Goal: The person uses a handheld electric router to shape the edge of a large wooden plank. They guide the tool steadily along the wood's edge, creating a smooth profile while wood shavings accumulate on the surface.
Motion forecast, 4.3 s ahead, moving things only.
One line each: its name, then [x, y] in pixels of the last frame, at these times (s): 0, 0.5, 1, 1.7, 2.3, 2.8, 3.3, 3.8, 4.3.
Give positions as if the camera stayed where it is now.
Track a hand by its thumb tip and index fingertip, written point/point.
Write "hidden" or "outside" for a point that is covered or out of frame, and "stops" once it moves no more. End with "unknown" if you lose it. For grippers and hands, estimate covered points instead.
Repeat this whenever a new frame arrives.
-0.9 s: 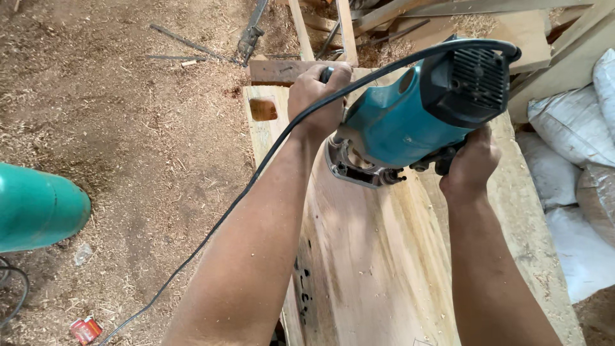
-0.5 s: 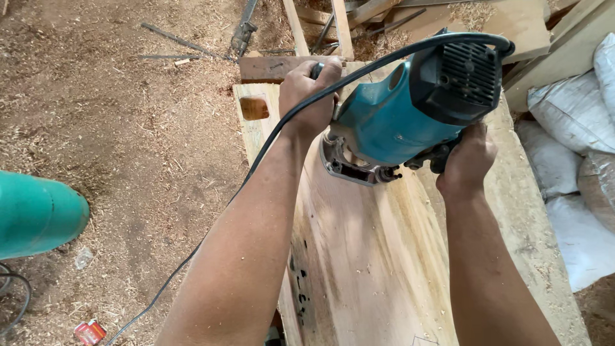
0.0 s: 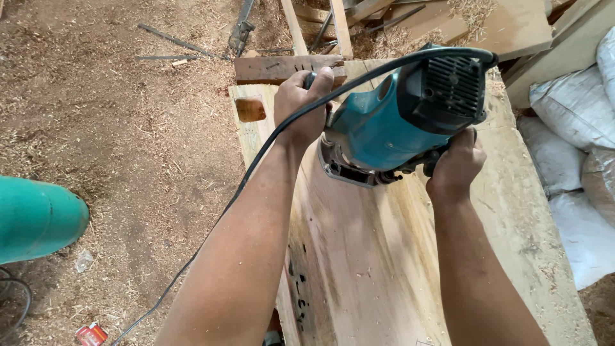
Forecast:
left hand: [328, 67]/[329, 91] [330, 62]/[333, 84] [328, 62]/[328, 90] [328, 59]/[333, 82] [328, 61]/[333, 80] [330, 58]/[328, 86] [329, 56]/[331, 78] [329, 57]/[334, 74] [330, 63]/[328, 90]

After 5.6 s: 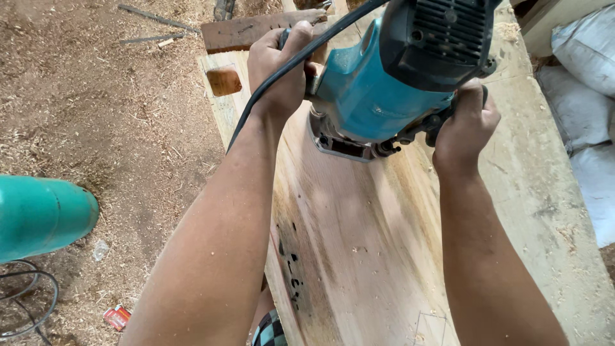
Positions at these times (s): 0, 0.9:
teal and black electric router: [388, 80] [416, 27]
left hand: [305, 20]/[306, 53] outside
right hand: [475, 75]/[455, 87] [539, 26]/[487, 45]

